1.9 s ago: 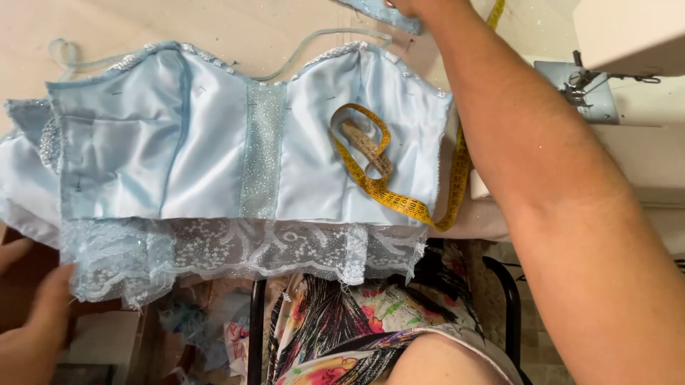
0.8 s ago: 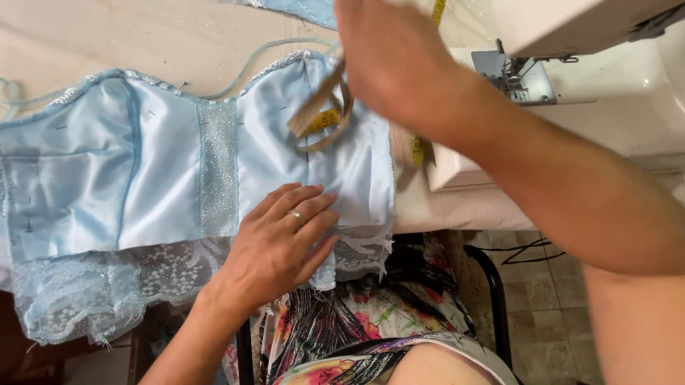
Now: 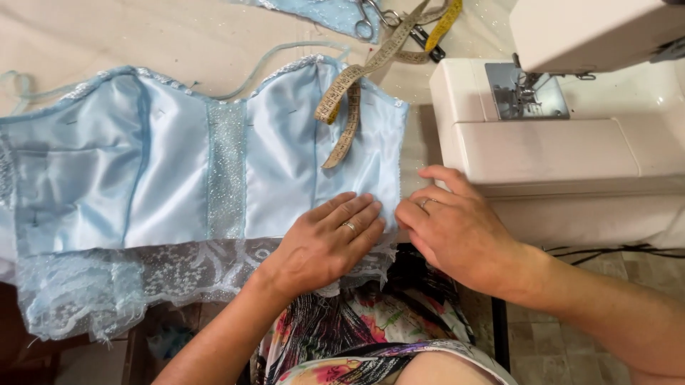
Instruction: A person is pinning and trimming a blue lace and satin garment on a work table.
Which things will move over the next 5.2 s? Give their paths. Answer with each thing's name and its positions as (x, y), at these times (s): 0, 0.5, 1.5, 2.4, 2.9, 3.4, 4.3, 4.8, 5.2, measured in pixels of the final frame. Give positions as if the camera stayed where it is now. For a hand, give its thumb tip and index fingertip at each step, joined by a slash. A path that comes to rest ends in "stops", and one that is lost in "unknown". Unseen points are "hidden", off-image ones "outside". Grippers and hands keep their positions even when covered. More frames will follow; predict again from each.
left hand: (371, 231)/(381, 223) (372, 232)/(385, 221) (296, 286)/(291, 269) (282, 247)/(309, 221) (328, 235)/(327, 227) (324, 225)/(321, 216) (294, 183)/(296, 177) (288, 173)/(292, 166) (293, 172)/(295, 167)
right hand: (413, 229)/(408, 225) (421, 224)/(412, 226) (351, 97)/(350, 92) (374, 233)/(370, 226) (363, 190)/(352, 165) (319, 190)/(332, 179) (328, 183)/(321, 171) (315, 173)/(315, 175) (318, 173)/(311, 175)

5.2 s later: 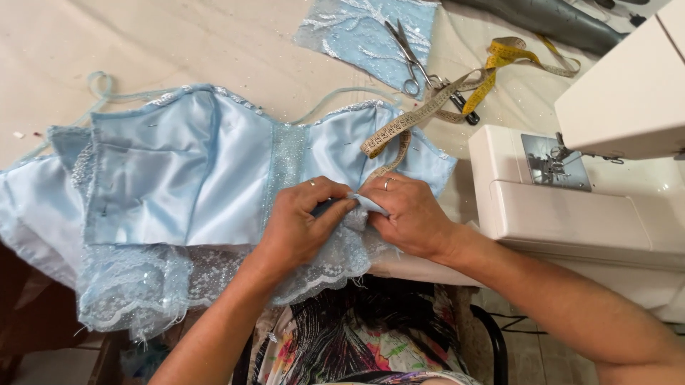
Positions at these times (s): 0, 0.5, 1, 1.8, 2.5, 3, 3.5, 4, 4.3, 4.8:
yellow measuring tape: (447, 96) (447, 96) (447, 96) (447, 96) (447, 96) (447, 96) (431, 94) (426, 84) stops
silver scissors: (412, 61) (412, 61) (412, 61) (405, 56) (403, 62) (398, 63) (431, 26) (409, 141) (455, 222) (448, 225)
left hand: (352, 200)/(353, 195) (356, 208)/(359, 204) (357, 219)/(358, 216) (361, 220)/(367, 213) (364, 226)/(368, 221) (368, 227)/(366, 215) (365, 226)/(364, 214) (366, 225)/(362, 219) (365, 222)/(364, 216) (363, 220)/(366, 216)
right hand: (367, 203)/(360, 204) (372, 243)/(363, 204) (352, 218)/(363, 206) (411, 86)/(429, 56) (403, 83)/(429, 64) (405, 101)/(410, 93) (400, 30)/(424, 29) (413, 203)/(436, 160) (487, 271)/(503, 220) (482, 268)/(506, 232)

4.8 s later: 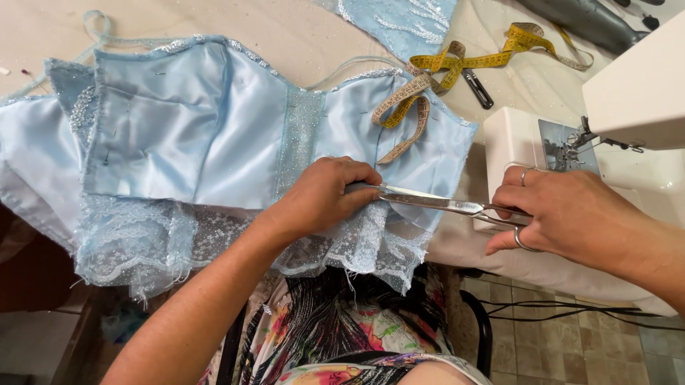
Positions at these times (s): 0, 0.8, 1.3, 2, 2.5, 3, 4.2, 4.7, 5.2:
silver scissors: (460, 207) (455, 206) (455, 203) (443, 162) (426, 149) (484, 168) (457, 92) (447, 113) (401, 253)
left hand: (379, 195)/(381, 191) (378, 196)/(378, 194) (383, 176)/(376, 181) (375, 139)/(362, 140) (387, 144)/(374, 142) (368, 129)/(359, 138) (383, 180)/(386, 168) (390, 190)/(403, 180) (377, 186)/(378, 174)
right hand: (491, 251)/(517, 219) (484, 249)/(501, 220) (483, 245)/(500, 213) (464, 212)/(488, 179) (445, 210)/(465, 159) (506, 245)/(529, 204) (394, 180)/(417, 151) (405, 182)/(427, 168) (367, 247)/(411, 213)

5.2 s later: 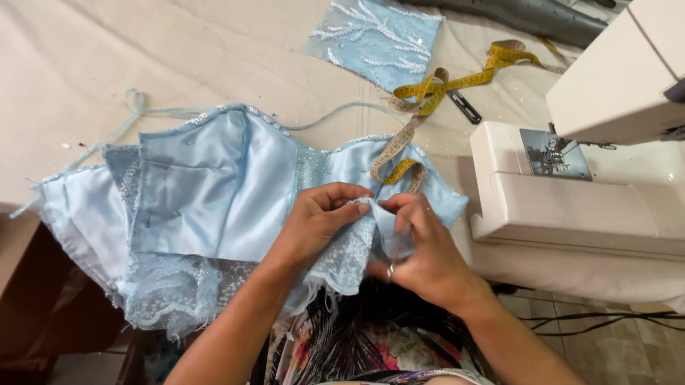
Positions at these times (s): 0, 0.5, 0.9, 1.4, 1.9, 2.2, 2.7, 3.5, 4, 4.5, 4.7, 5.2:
blue satin and lace bodice: (278, 214) (273, 212) (277, 212) (279, 215) (273, 222) (274, 221) (276, 221) (275, 225) (281, 226) (292, 221) stops
silver scissors: (394, 267) (426, 198) (430, 195) (404, 191) (409, 215) (398, 213) (394, 215) (406, 207) (346, 66) stops
left hand: (368, 208)/(370, 197) (366, 194)/(365, 186) (369, 207)/(367, 204) (374, 219)/(373, 214) (381, 238)/(379, 226) (376, 233)/(375, 227) (370, 232)/(370, 222) (362, 223)/(362, 221) (383, 263)/(375, 247) (388, 265)/(383, 265) (390, 262)/(385, 259) (384, 251)/(387, 247)
right hand: (367, 266)/(403, 229) (374, 228)/(402, 223) (372, 227)/(402, 224) (397, 286)/(405, 211) (437, 269)/(429, 214) (428, 261)/(419, 209) (422, 261)/(407, 205) (423, 226)/(436, 200) (357, 124)/(380, 106) (366, 133)/(378, 116) (394, 145)/(399, 146) (397, 122)/(396, 109)

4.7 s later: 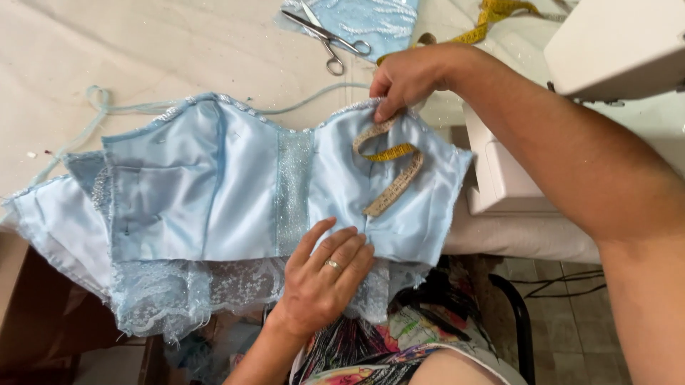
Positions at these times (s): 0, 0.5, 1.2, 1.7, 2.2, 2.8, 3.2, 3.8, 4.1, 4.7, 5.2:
blue satin and lace bodice: (273, 216) (270, 210) (271, 214) (272, 208) (273, 210) (271, 208) (275, 208) (291, 206) (286, 206) (266, 218) (263, 212)
left hand: (376, 252)/(370, 249) (370, 240)/(373, 236) (378, 239)/(386, 230) (378, 225)/(382, 223) (377, 219)/(377, 215) (378, 220)/(381, 218) (375, 222)/(379, 220) (382, 249)/(386, 231) (371, 266)/(371, 235) (157, 284)/(120, 246) (173, 251)/(180, 249)
right hand: (376, 123)/(382, 123) (378, 96)/(377, 82) (368, 99)/(368, 81) (387, 234)/(382, 200) (386, 225)/(388, 215) (388, 214)/(389, 215) (390, 213)/(388, 215) (421, 243)/(396, 226) (365, 227)/(340, 205) (209, 273)/(188, 241) (197, 263)/(203, 245)

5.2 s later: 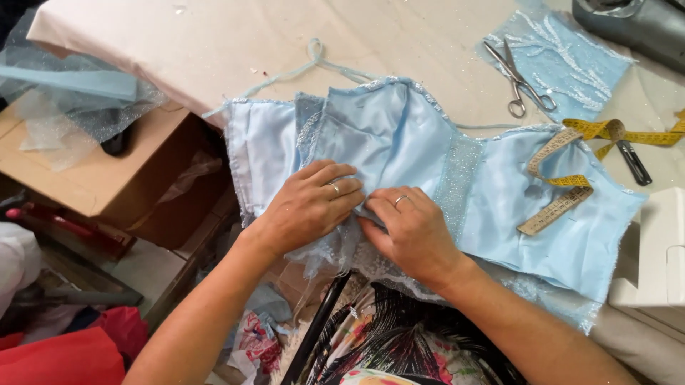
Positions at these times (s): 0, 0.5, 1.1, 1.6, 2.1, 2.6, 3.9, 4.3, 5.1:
blue satin and lace bodice: (428, 201) (439, 201) (446, 195) (445, 194) (437, 190) (438, 192) (454, 194) (455, 203) (442, 186)
left hand: (361, 197)/(359, 197) (372, 192)/(375, 191) (378, 192)/(385, 189) (379, 189)/(385, 189) (381, 189)/(386, 189) (379, 187)/(382, 185) (397, 152)/(393, 157) (403, 153)/(401, 155) (381, 199)/(381, 204)
right hand: (356, 216)/(369, 204) (371, 203)/(376, 202) (382, 199)/(385, 208) (392, 201)/(384, 201) (388, 198)/(383, 199) (383, 203)/(393, 189) (404, 157)/(406, 155) (404, 158)/(406, 154) (403, 211)/(398, 199)

